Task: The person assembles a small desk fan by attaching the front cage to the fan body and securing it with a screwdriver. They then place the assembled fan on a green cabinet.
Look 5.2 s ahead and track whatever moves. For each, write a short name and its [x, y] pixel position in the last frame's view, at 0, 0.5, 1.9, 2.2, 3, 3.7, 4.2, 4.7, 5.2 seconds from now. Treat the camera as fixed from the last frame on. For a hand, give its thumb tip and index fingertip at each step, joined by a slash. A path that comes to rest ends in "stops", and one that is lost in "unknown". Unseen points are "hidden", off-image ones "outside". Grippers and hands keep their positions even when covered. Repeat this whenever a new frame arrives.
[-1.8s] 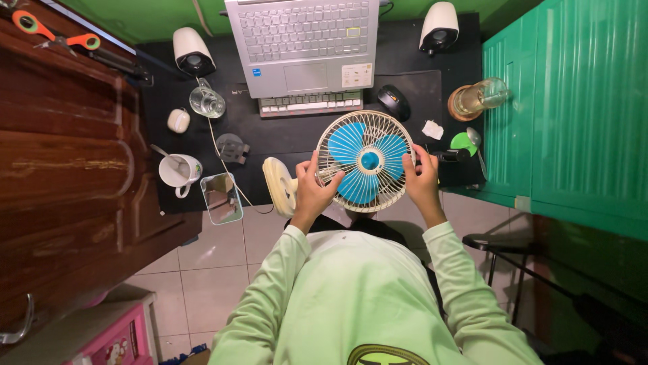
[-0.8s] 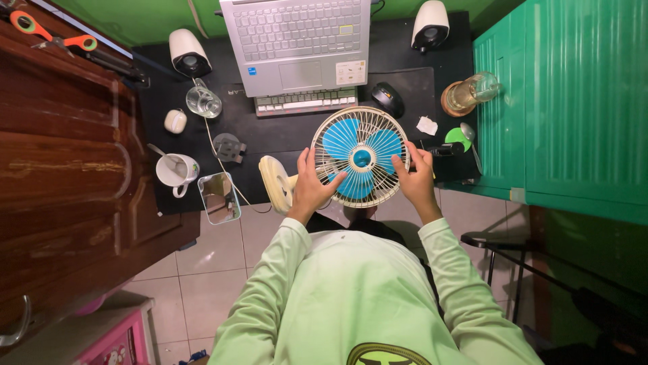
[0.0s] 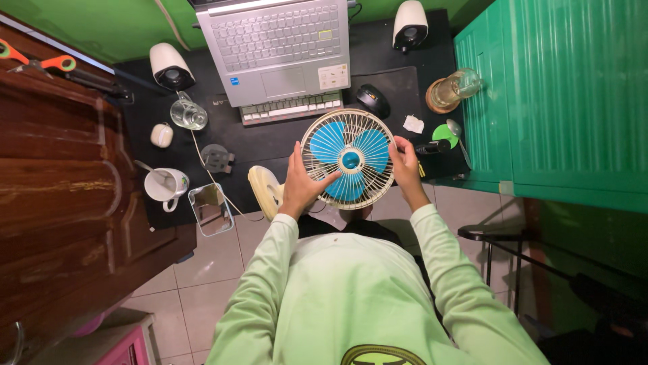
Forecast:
small desk fan with blue blades: [341, 163] [341, 163] [344, 166] [344, 168] [343, 162] [343, 165] [342, 164] [345, 167] [356, 167]
yellow and black screwdriver: [420, 166] [420, 166] [420, 166] [420, 166] [420, 166] hidden hidden hidden [436, 161]
left hand: [339, 174]/[295, 142] [338, 176]/[308, 149] [335, 179]/[311, 152] [334, 187]/[300, 160] [327, 192]/[295, 162] [316, 188]/[300, 163] [325, 193]/[297, 167] [339, 190]/[301, 162] [351, 188]/[320, 156]
right hand: [391, 146]/[394, 137] [384, 146]/[387, 137] [379, 147]/[383, 147] [375, 149]/[385, 150] [363, 159]/[385, 124] [363, 160]/[379, 139] [368, 156]/[384, 130] [406, 151]/[410, 140] [424, 168]/[433, 159]

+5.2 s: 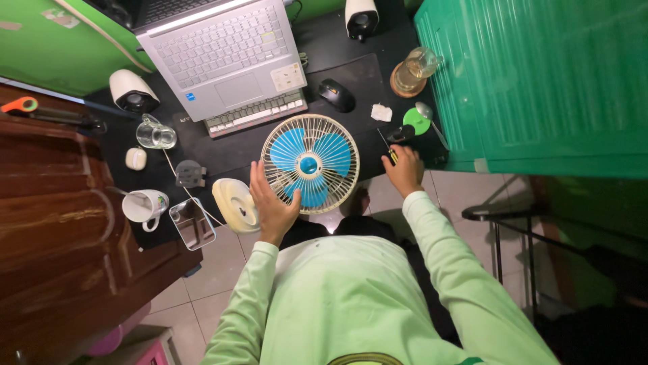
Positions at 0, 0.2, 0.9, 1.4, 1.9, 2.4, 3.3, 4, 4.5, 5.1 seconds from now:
small desk fan with blue blades: [300, 168] [299, 167] [294, 163] [291, 156] [296, 144] [299, 144] [297, 145] [295, 147] [292, 147] [291, 150]
yellow and black screwdriver: [390, 150] [388, 150] [373, 125] [362, 111] [359, 95] [359, 91] [353, 85] [346, 99] [338, 85] [328, 81]
left hand: [298, 190]/[259, 162] [320, 177]/[287, 143] [327, 143]/[317, 129] [329, 147]/[315, 136] [330, 127]/[315, 108] [336, 137]/[325, 106] [337, 132]/[326, 106] [334, 130]/[324, 108] [328, 132]/[308, 101] [328, 134]/[311, 110]
right hand: [384, 158]/[392, 148] [383, 156]/[387, 148] [376, 129]/[372, 127] [368, 114]/[368, 117] [360, 99]/[360, 104] [360, 96]/[360, 104] [351, 94]/[355, 99] [343, 108]/[345, 115] [334, 90]/[331, 98] [321, 89]/[327, 97]

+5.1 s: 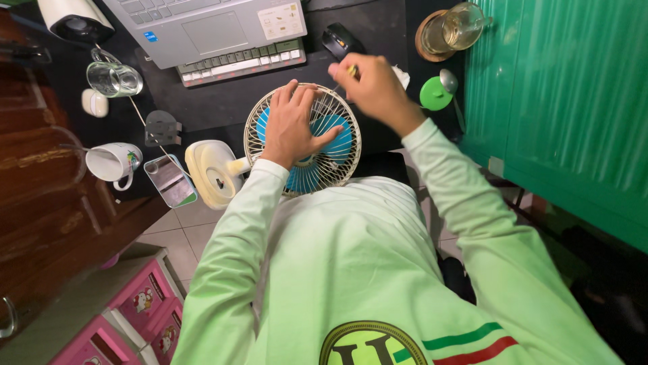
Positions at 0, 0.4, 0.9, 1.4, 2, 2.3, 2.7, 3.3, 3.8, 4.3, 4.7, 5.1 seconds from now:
small desk fan with blue blades: [293, 146] [289, 154] [287, 154] [289, 152] [296, 148] [300, 143] [302, 137] [301, 138] [304, 141] [289, 143] [297, 145] [314, 142]
yellow and black screwdriver: [346, 76] [349, 100] [350, 99] [402, 43] [398, 134] [402, 148] [395, 143] [389, 140] [391, 156] [376, 179] [367, 188] [393, 176]
left hand: [339, 128]/[318, 94] [327, 102]/[313, 78] [316, 95]/[313, 94] [316, 91]/[313, 93] [334, 124]/[308, 76] [331, 109]/[305, 71] [330, 101]/[307, 71] [330, 102]/[309, 74] [331, 104]/[304, 73] [313, 140]/[287, 112] [339, 204]/[333, 164] [345, 177]/[356, 161]
right hand: [333, 71]/[340, 79] [335, 97]/[341, 96] [338, 95]/[345, 97] [420, 8]/[410, 29] [408, 115]/[403, 130] [410, 137]/[407, 144] [407, 136]/[401, 140] [399, 133]/[396, 139] [386, 158]/[379, 151] [368, 177]/[362, 168] [367, 189]/[360, 182] [378, 172]/[374, 169]

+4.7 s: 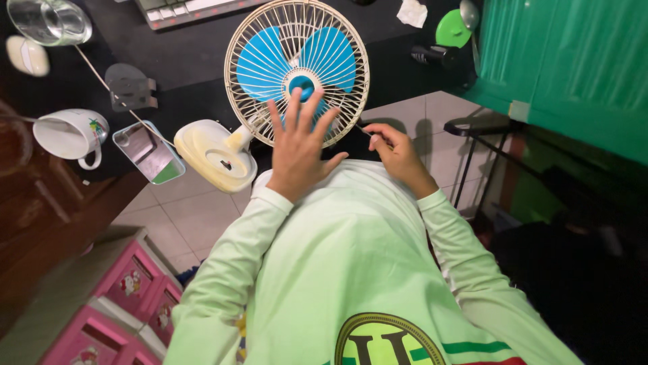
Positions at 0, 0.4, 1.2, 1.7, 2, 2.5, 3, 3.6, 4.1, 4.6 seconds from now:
small desk fan with blue blades: [290, 89] [309, 84] [302, 88] [299, 94] [300, 93] [296, 93] stops
yellow and black screwdriver: [373, 136] [400, 119] [396, 94] [399, 85] [392, 77] [393, 109] [389, 102] [383, 101] [379, 101] [401, 107]
left hand: [345, 158]/[337, 110] [349, 125]/[362, 105] [366, 125]/[357, 117] [369, 124]/[351, 122] [371, 121]/[350, 121] [367, 119]/[347, 122] stops
right hand: [373, 137]/[364, 129] [383, 116]/[378, 113] [374, 103]/[373, 108] [379, 94]/[371, 90] [372, 93]/[373, 89] [394, 110]/[380, 103] [389, 102]/[378, 93] [387, 100]/[375, 91] [377, 98]/[370, 108] [393, 119]/[390, 101]

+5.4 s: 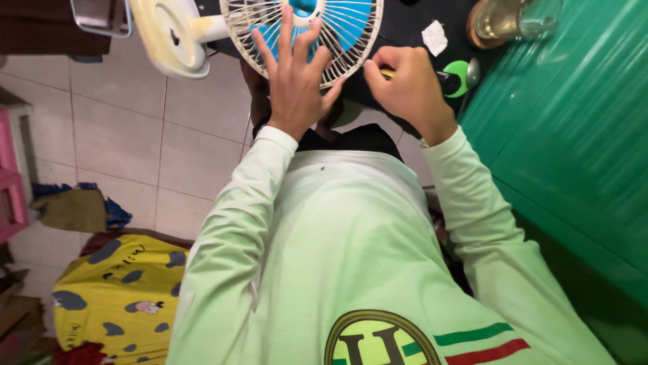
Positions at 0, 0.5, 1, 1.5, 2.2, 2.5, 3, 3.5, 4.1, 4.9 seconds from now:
small desk fan with blue blades: [292, 12] [287, 25] [287, 41] [289, 42] [287, 47] [285, 49] [284, 51] [286, 57] [282, 54] [279, 40]
yellow and black screwdriver: [384, 71] [374, 86] [360, 68] [366, 87] [358, 73] [358, 65] [357, 52] [357, 40] [370, 60] [346, 135]
left hand: [342, 79]/[324, 63] [343, 75]/[327, 28] [341, 70]/[325, 22] [339, 73]/[329, 26] [335, 71]/[327, 28] [333, 73]/[327, 29] [328, 74]/[325, 31] [327, 79]/[328, 32] [326, 83]/[318, 38] [238, 115]/[236, 100]
right hand: [366, 62]/[372, 67] [359, 76]/[367, 84] [353, 45]/[365, 72] [359, 76]/[364, 90] [354, 52]/[363, 78] [346, 29]/[352, 62] [350, 45]/[356, 39] [347, 21]/[353, 43] [373, 34]/[371, 63] [334, 145]/[328, 137]

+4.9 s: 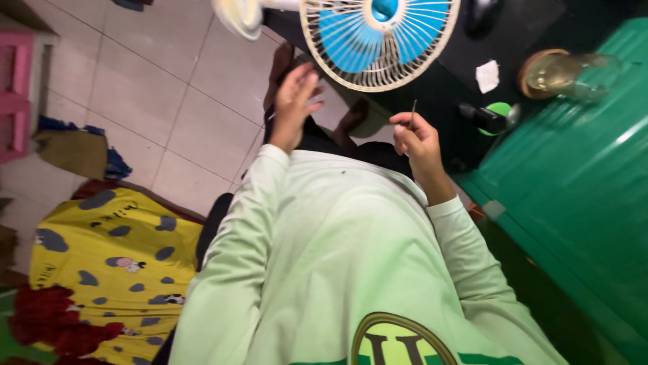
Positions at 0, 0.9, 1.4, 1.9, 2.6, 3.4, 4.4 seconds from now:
small desk fan with blue blades: [371, 15] [382, 44] [374, 56] [378, 38] [371, 39] [384, 43] [367, 32]
yellow and black screwdriver: [411, 120] hidden hidden hidden hidden hidden [441, 93]
left hand: [312, 78]/[309, 66] [321, 82]/[320, 70] [323, 88]/[318, 84] [318, 77]/[311, 69] [302, 37]/[309, 34] [328, 54]/outside [237, 24]/outside
right hand: [396, 127]/[392, 119] [347, 125]/[358, 116] [347, 97]/[353, 98] [345, 99]/[357, 96] [349, 55]/[369, 47] [428, 95]/[439, 87] [436, 96]/[451, 89]

